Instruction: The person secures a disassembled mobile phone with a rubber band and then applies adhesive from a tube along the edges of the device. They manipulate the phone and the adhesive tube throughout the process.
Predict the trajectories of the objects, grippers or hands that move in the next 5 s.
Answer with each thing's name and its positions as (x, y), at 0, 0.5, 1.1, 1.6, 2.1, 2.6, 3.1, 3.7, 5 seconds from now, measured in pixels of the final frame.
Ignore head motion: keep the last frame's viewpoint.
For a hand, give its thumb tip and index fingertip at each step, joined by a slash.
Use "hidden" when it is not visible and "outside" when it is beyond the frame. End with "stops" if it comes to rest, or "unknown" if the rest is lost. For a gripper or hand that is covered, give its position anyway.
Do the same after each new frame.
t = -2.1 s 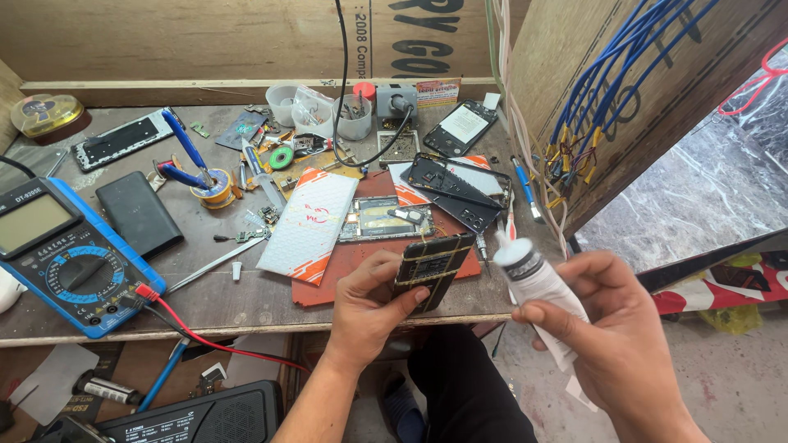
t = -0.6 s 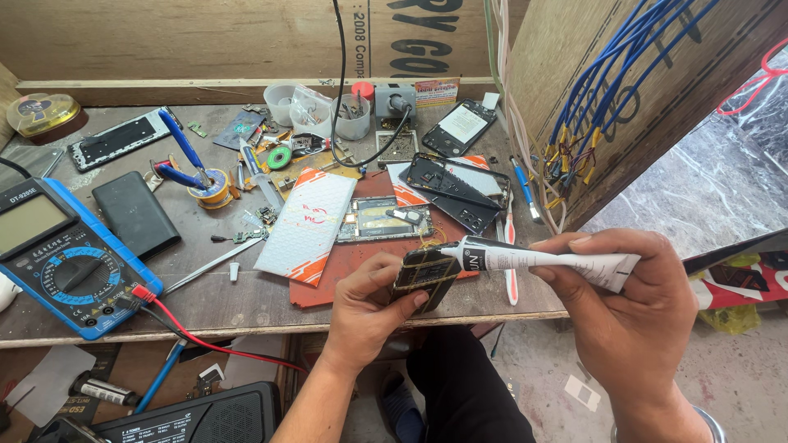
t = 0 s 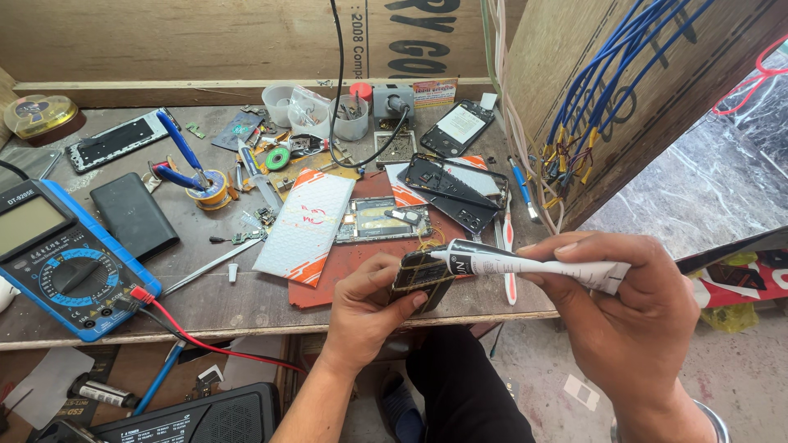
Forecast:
white adhesive tube: (532, 265) (547, 260) (584, 255) (571, 294) (463, 329) (472, 324) (438, 357) (527, 289) (516, 289)
right hand: (542, 273)/(571, 251) (557, 265)/(584, 242) (586, 260)/(626, 236) (558, 282)/(539, 235) (455, 336)/(449, 238) (462, 326)/(458, 230) (430, 357)/(422, 297) (519, 291)/(544, 274) (507, 290)/(531, 271)

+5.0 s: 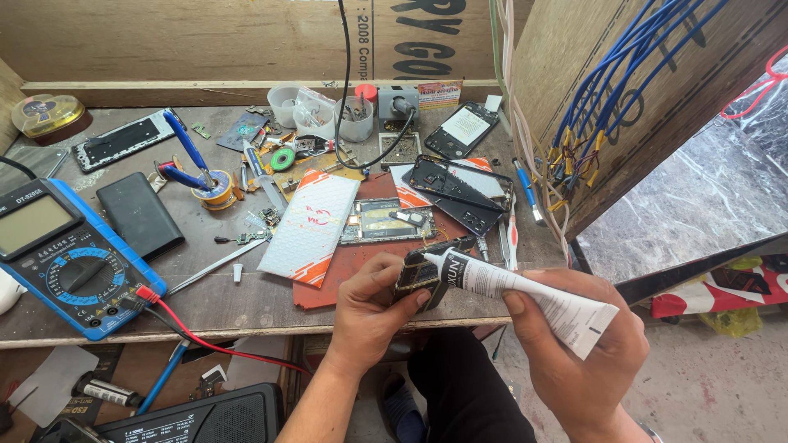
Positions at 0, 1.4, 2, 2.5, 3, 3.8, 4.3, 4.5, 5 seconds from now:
white adhesive tube: (522, 292) (515, 302) (517, 304) (576, 284) (447, 314) (447, 319) (451, 321) (452, 326) (457, 334)
right hand: (513, 293)/(537, 274) (506, 300)/(533, 279) (507, 302)/(535, 281) (574, 284)/(566, 251) (440, 331)/(416, 244) (444, 338)/(415, 252) (449, 337)/(425, 245) (445, 342)/(426, 248) (452, 352)/(431, 256)

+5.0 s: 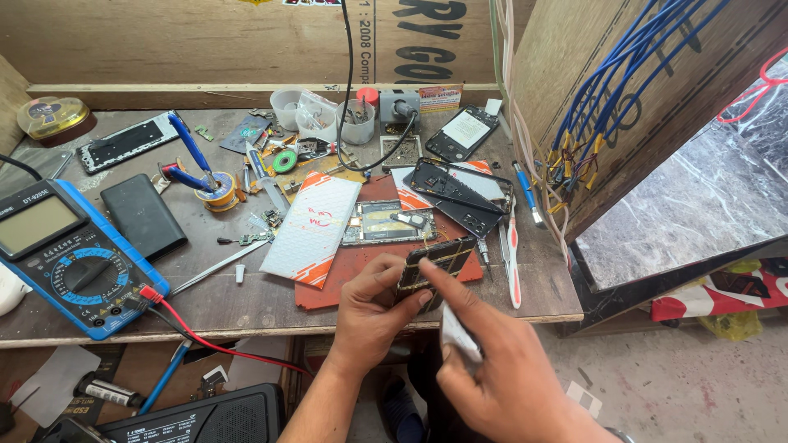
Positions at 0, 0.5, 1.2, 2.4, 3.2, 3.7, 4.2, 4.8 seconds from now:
black phone wrapped in rubber bands: (437, 267) (430, 268) (385, 257) (384, 264) stops
white adhesive tube: (458, 335) (537, 302) (519, 279) (479, 266) (478, 264) (480, 273) (481, 280) (483, 286)
left hand: (426, 298)/(422, 270) (424, 295)/(421, 264) (379, 259)/(374, 226) (397, 273)/(383, 227) stops
right hand: (453, 352)/(432, 258) (531, 289)/(518, 236) (533, 279)/(517, 268) (478, 272)/(504, 258) (476, 274)/(503, 258) (477, 281)/(504, 267) (480, 285)/(506, 272) (480, 293)/(506, 280)

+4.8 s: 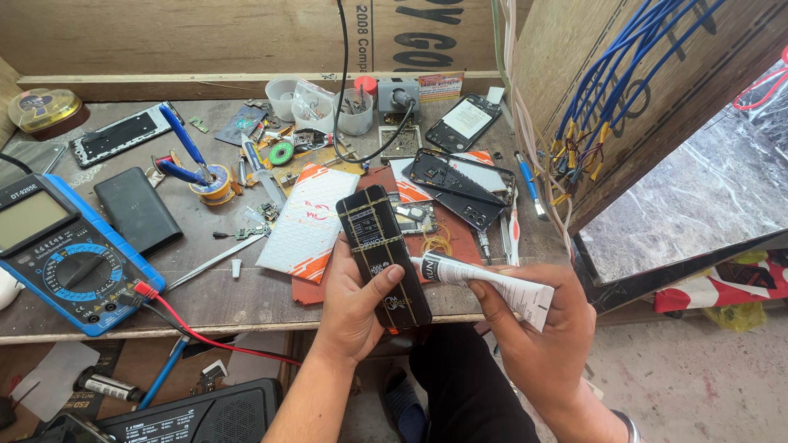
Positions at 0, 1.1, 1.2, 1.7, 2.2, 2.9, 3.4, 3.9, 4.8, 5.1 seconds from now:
black phone wrapped in rubber bands: (384, 258) (387, 257) (384, 257) (385, 257) (383, 256) (374, 252) (379, 259) (385, 276) stops
white adhesive tube: (483, 281) (438, 279) (437, 289) (436, 280) (448, 306) (484, 358) (524, 288) (497, 268) (463, 281) (463, 276)
left hand: (400, 269)/(378, 221) (401, 264)/(384, 218) (400, 263)/(383, 219) (396, 264)/(383, 221) (395, 258)/(382, 218) (382, 252)/(370, 220) (372, 249)/(374, 224) (378, 256)/(382, 242) (386, 256)/(389, 231) (389, 262)/(395, 240)
right hand: (480, 287)/(507, 274) (409, 311)/(404, 232) (414, 317)/(407, 239) (410, 310)/(408, 240) (422, 340)/(413, 263) (455, 381)/(446, 329) (556, 256)/(509, 269) (484, 274)/(488, 243) (449, 282)/(456, 256) (452, 276)/(460, 253)

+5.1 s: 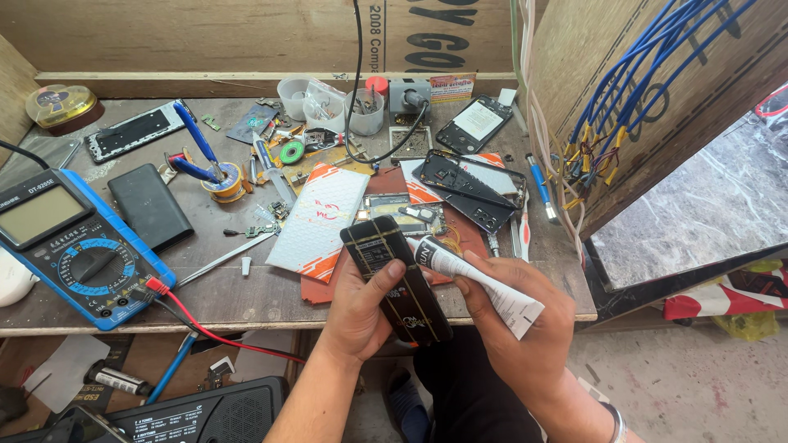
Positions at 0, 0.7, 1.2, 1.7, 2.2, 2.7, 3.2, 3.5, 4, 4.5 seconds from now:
white adhesive tube: (474, 279) (480, 277) (481, 281) (483, 286) (490, 278) (487, 277) (488, 283) (494, 294) (494, 274) (452, 281)
right hand: (462, 279)/(471, 256) (466, 275)/(472, 251) (467, 278)/(478, 256) (470, 283)/(480, 261) (474, 272)/(484, 255) (470, 275)/(478, 254) (474, 281)/(481, 260) (483, 293)/(490, 273) (498, 297)/(450, 226) (456, 304)/(415, 226)

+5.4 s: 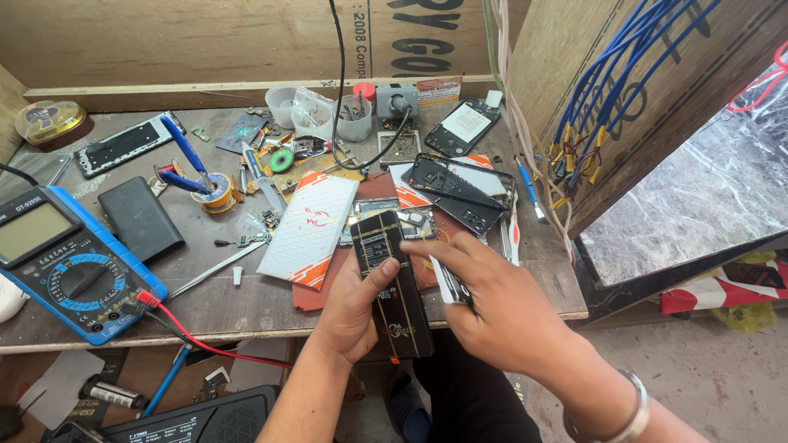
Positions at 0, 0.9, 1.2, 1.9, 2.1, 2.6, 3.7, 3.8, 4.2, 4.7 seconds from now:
white adhesive tube: (449, 281) (444, 326) (445, 320) (451, 300) (449, 292) (451, 289) (438, 301) (440, 305) (442, 307) (537, 285)
left hand: (394, 259)/(403, 238) (380, 258)/(390, 239) (388, 256)/(393, 239) (389, 273)/(386, 243) (384, 261)/(393, 248) (394, 272)/(393, 238) (394, 269)/(397, 243) (395, 268)/(395, 240) (389, 269)/(393, 241) (380, 262)/(383, 244)
right hand: (459, 302)/(409, 240) (458, 349)/(409, 267) (457, 345)/(411, 260) (457, 324)/(410, 264) (454, 313)/(416, 265) (456, 310)/(421, 266) (452, 321)/(412, 252) (449, 325)/(408, 262) (450, 325)/(410, 272) (544, 264)/(519, 241)

